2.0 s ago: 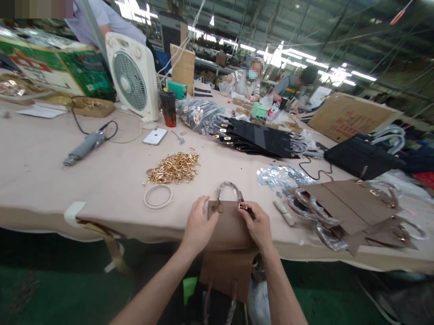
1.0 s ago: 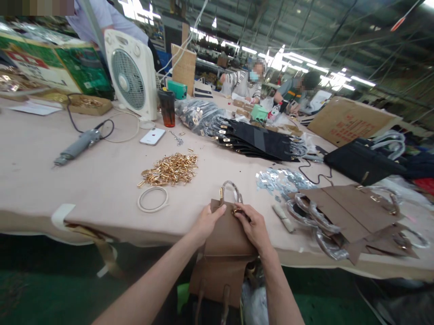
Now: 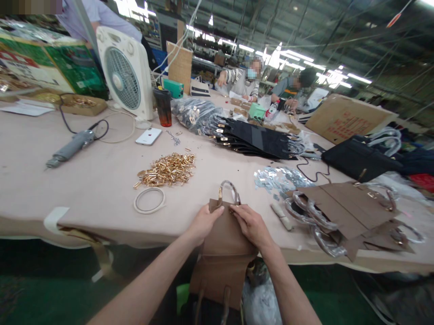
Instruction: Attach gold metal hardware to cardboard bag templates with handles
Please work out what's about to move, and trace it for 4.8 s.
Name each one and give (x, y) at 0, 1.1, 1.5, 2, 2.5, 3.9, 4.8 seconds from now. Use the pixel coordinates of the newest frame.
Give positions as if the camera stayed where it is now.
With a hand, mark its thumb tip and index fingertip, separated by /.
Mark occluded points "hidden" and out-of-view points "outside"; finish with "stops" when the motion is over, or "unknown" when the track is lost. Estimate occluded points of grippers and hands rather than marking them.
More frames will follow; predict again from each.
brown bag panel with handles: (224, 252) (225, 252) (225, 252) (224, 252) (221, 252) (224, 242) (223, 233)
left hand: (228, 208)/(228, 207) (228, 208)/(227, 208) (228, 207)/(226, 208) (226, 207)/(225, 208) (226, 206)/(225, 207) (212, 197)/(211, 193) (212, 208)/(218, 199)
right hand: (237, 215)/(229, 206) (237, 215)/(229, 206) (236, 219)/(226, 206) (237, 218)/(230, 208) (237, 229)/(228, 209) (234, 213)/(227, 208) (191, 171)/(187, 173)

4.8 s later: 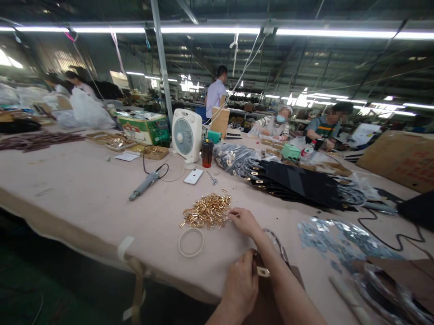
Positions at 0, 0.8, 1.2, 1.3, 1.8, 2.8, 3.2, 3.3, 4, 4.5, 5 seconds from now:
brown bag panel with handles: (270, 307) (271, 320) (274, 320) (275, 324) (273, 324) outside (263, 316) (264, 317) (258, 304) (268, 318) outside
small gold metal fitting: (229, 212) (281, 216) (279, 260) (278, 262) (269, 261) hidden hidden hidden hidden (258, 260) (264, 261)
small gold metal fitting: hidden hidden hidden hidden hidden hidden hidden hidden (227, 212) (268, 213) (314, 280)
left hand: (255, 266)/(260, 254) (258, 246)/(255, 239) (258, 242)/(263, 242) (257, 243)/(263, 243) (256, 245)/(263, 245) (258, 248)/(267, 252) (255, 253)/(256, 250) (255, 252)/(256, 252) (249, 251)/(256, 254) (252, 243)/(253, 238) (257, 242)/(262, 234)
right hand: (231, 216)/(226, 217) (280, 217)/(282, 214) (280, 265)/(281, 261) (277, 268)/(278, 265) (270, 267)/(270, 261) (264, 268)/(260, 258) (267, 241)/(265, 233) (254, 226)/(251, 222) (231, 213)/(229, 213) (266, 213)/(267, 213) (316, 280)/(316, 280)

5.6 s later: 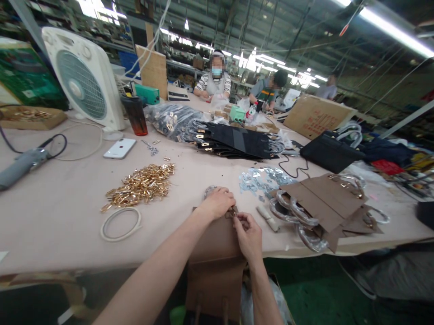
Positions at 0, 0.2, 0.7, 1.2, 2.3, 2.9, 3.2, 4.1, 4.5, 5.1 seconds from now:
brown bag panel with handles: (218, 259) (217, 259) (216, 259) (219, 260) (217, 261) (225, 266) (248, 287) (240, 272) (218, 264) (217, 269)
gold metal clasp: hidden hidden hidden hidden hidden (220, 214) (232, 220) hidden hidden hidden
small gold metal fitting: (235, 214) (234, 214) (237, 212) (234, 212) (233, 215) (243, 220) (257, 234) hidden hidden hidden
left hand: (232, 207)/(232, 209) (238, 208)/(243, 207) (229, 206)/(228, 204) (234, 225)/(222, 206) (231, 225)/(222, 209) (232, 234)/(234, 226) (266, 281)/(252, 232) (211, 216)/(213, 226) (200, 209)/(199, 207) (197, 211)/(193, 199)
right hand: (235, 217)/(236, 217) (234, 216)/(233, 216) (237, 213)/(238, 214) (234, 214)/(234, 213) (236, 218)/(245, 208) (243, 225)/(250, 219) (256, 250)/(265, 232) (262, 273)/(256, 261) (237, 268)/(238, 258) (239, 246)/(241, 229)

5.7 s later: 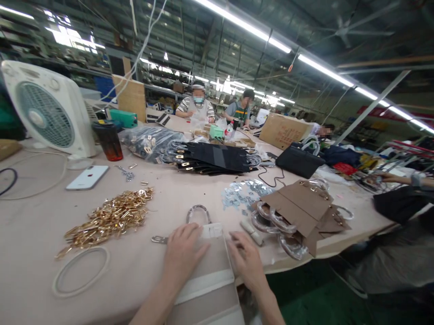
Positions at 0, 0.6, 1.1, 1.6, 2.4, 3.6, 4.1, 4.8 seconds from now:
small silver backing plate: hidden hidden (231, 204) (231, 204) (221, 225) (214, 233) stops
left hand: (204, 243)/(203, 229) (204, 245)/(202, 229) (203, 245)/(203, 229) (219, 241)/(216, 230) (220, 234)/(217, 235) (221, 237)/(214, 229) stops
right hand: (231, 243)/(228, 234) (232, 206)/(227, 205) (231, 207)/(229, 206) (232, 207)/(230, 206) (222, 224)/(222, 221) (216, 229)/(214, 229) (216, 230)/(217, 224) (243, 202)/(241, 198)

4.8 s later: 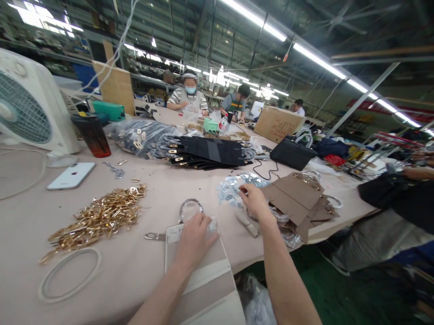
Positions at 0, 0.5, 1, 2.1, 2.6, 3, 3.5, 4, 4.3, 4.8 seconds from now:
brown bag panel with handles: (201, 284) (202, 287) (197, 294) (194, 294) (194, 292) (200, 284) (195, 287) (194, 297) (197, 295) (194, 293)
small silver backing plate: hidden (239, 203) (215, 211) (190, 233) (191, 231) (197, 229) (193, 230) (190, 234) (191, 234) hidden
small silver backing plate: hidden hidden hidden hidden hidden hidden hidden (230, 204) (221, 202) (176, 227)
left hand: (215, 234)/(213, 224) (216, 237)/(212, 225) (207, 241)/(206, 220) (196, 237)/(194, 224) (188, 232)/(195, 224) (190, 230)/(195, 222) (183, 231)/(191, 220) (179, 249)/(176, 233) (179, 246)/(177, 235) (178, 240)/(178, 236)
right hand: (239, 195)/(237, 192) (242, 208)/(240, 205) (217, 213)/(216, 208) (195, 229)/(191, 229) (196, 229)/(191, 229) (208, 222)/(205, 214) (232, 204)/(233, 203) (231, 207)/(231, 206) (220, 204)/(222, 203) (174, 223)/(178, 219)

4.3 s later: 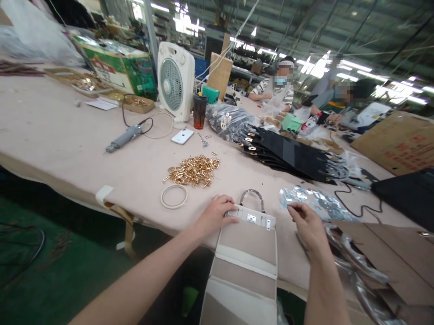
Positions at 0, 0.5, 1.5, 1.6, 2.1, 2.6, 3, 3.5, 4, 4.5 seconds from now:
small silver backing plate: (289, 207) (244, 205) (231, 212) (231, 213) (235, 211) (239, 210) (236, 210) stops
tape-wrapped hand tool: (302, 242) (302, 242) (302, 242) (302, 242) (302, 242) (302, 242) (302, 242) (302, 242) (308, 245) (292, 237)
left hand: (238, 221)/(239, 211) (239, 216)/(239, 213) (242, 222)/(240, 207) (242, 222)/(241, 206) (240, 220)/(240, 203) (262, 235)/(273, 229) (268, 237)/(275, 227) stops
right hand: (288, 208)/(288, 207) (245, 200)/(245, 199) (237, 208)/(235, 208) (236, 209)/(235, 207) (278, 216)/(276, 212) (270, 234)/(270, 224) (275, 236)/(271, 224) (292, 238)/(295, 226) (313, 255)/(314, 243) (299, 237)/(297, 228)

